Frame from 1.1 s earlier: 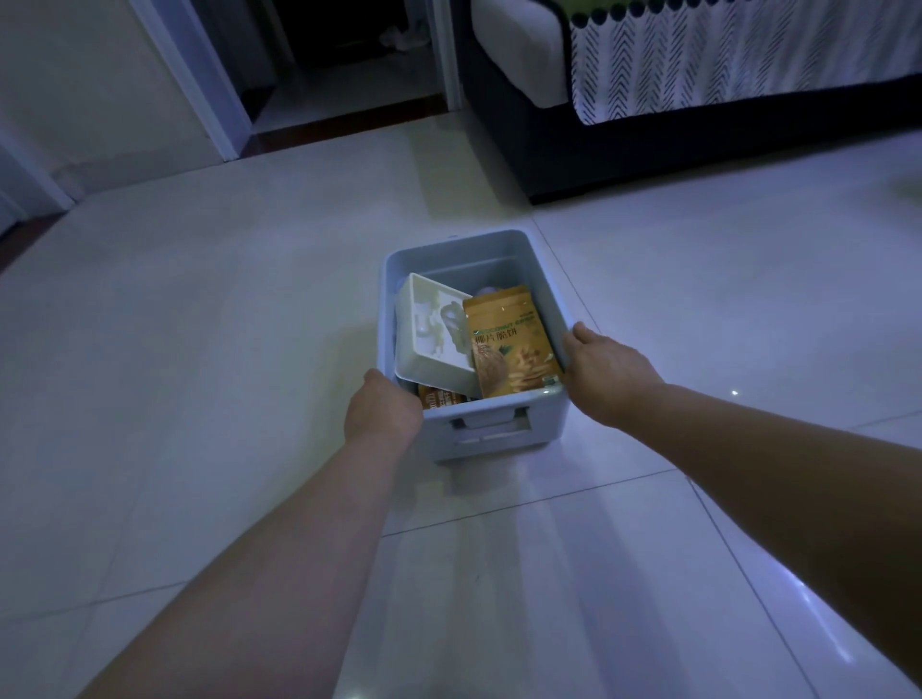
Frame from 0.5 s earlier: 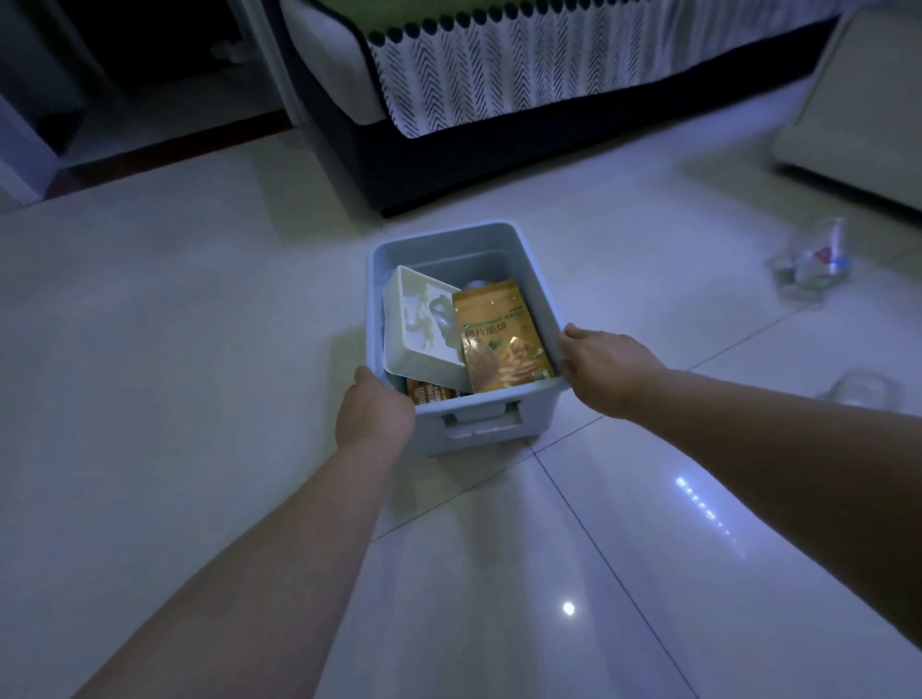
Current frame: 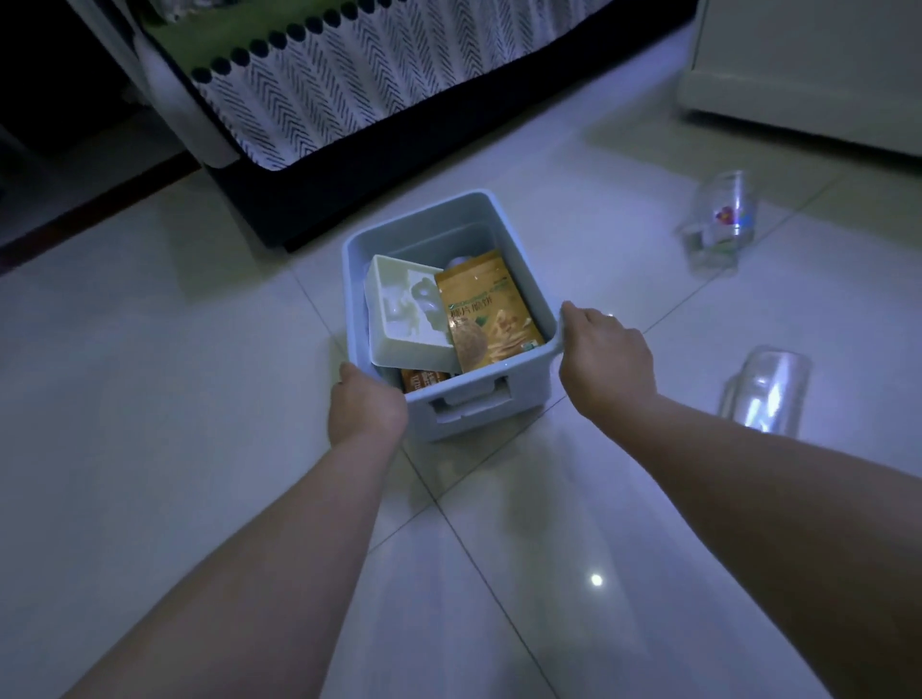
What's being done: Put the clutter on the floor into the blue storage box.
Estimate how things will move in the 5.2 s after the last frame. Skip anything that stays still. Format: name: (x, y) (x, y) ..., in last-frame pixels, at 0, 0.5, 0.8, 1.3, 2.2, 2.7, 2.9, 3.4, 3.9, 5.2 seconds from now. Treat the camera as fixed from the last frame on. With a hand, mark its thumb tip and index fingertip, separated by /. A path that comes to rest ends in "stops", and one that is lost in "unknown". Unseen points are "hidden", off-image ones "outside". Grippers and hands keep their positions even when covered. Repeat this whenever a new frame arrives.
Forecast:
blue storage box: (452, 314) (510, 282) (514, 275) (535, 270) (549, 261) (522, 252) (521, 246) (483, 259) (483, 259) (509, 251)
clear bottle with red and white label: (764, 411) (764, 411) (764, 411) (760, 313) (540, 266) (540, 266) (540, 266) (477, 262) (483, 231) (493, 236)
clear plastic cup with colorful print: (728, 213) (728, 213) (728, 213) (728, 213) (728, 213) (728, 213) (728, 213) (724, 199) (677, 187) (543, 180)
yellow snack bag: (488, 313) (488, 313) (488, 313) (488, 313) (578, 263) (537, 267) (529, 249) (583, 157) stops
left hand: (378, 384)/(355, 377) (457, 335)/(428, 322) (454, 323)/(427, 310) (460, 313)/(431, 292) (434, 296)/(432, 298) (390, 281)/(390, 281) (400, 254)/(393, 255) (568, 190)/(548, 175) (532, 175)/(509, 166) (398, 248)/(389, 244)
right hand: (588, 345)/(571, 321) (683, 372)/(702, 318) (750, 418)/(802, 370) (718, 295)/(808, 251) (552, 232)/(575, 218) (498, 231)/(507, 205) (530, 203)/(521, 181) (706, 209)/(739, 182) (666, 196)/(720, 189) (567, 189)/(584, 175)

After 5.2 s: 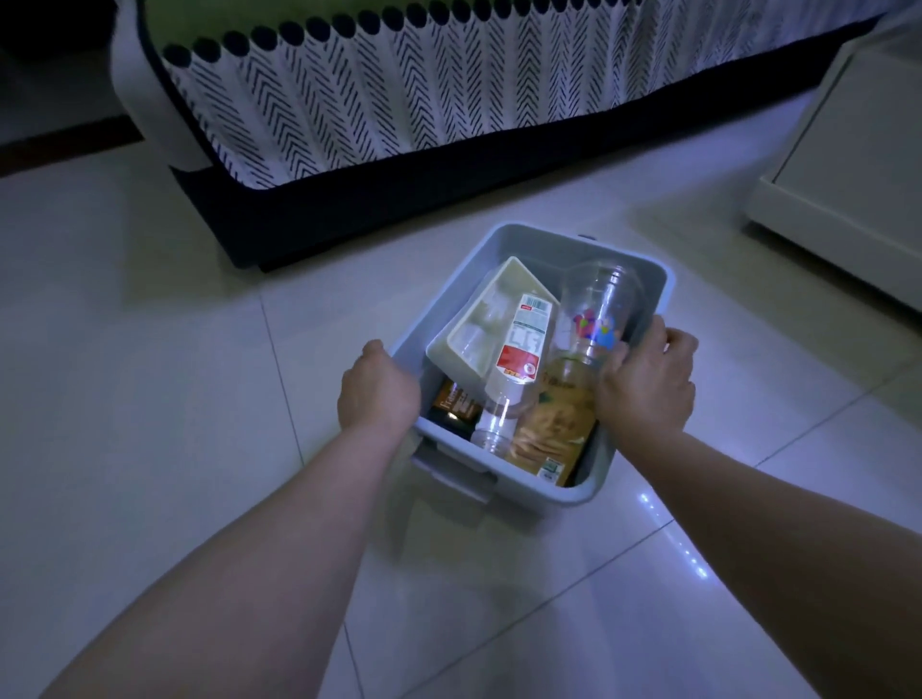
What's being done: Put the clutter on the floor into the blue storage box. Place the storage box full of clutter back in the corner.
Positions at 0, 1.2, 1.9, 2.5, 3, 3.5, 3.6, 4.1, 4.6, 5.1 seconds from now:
blue storage box: (526, 363) (415, 280) hidden hidden hidden hidden hidden hidden hidden hidden
left hand: (388, 364)/(379, 347) outside unknown
right hand: (626, 344)/(649, 326) outside unknown

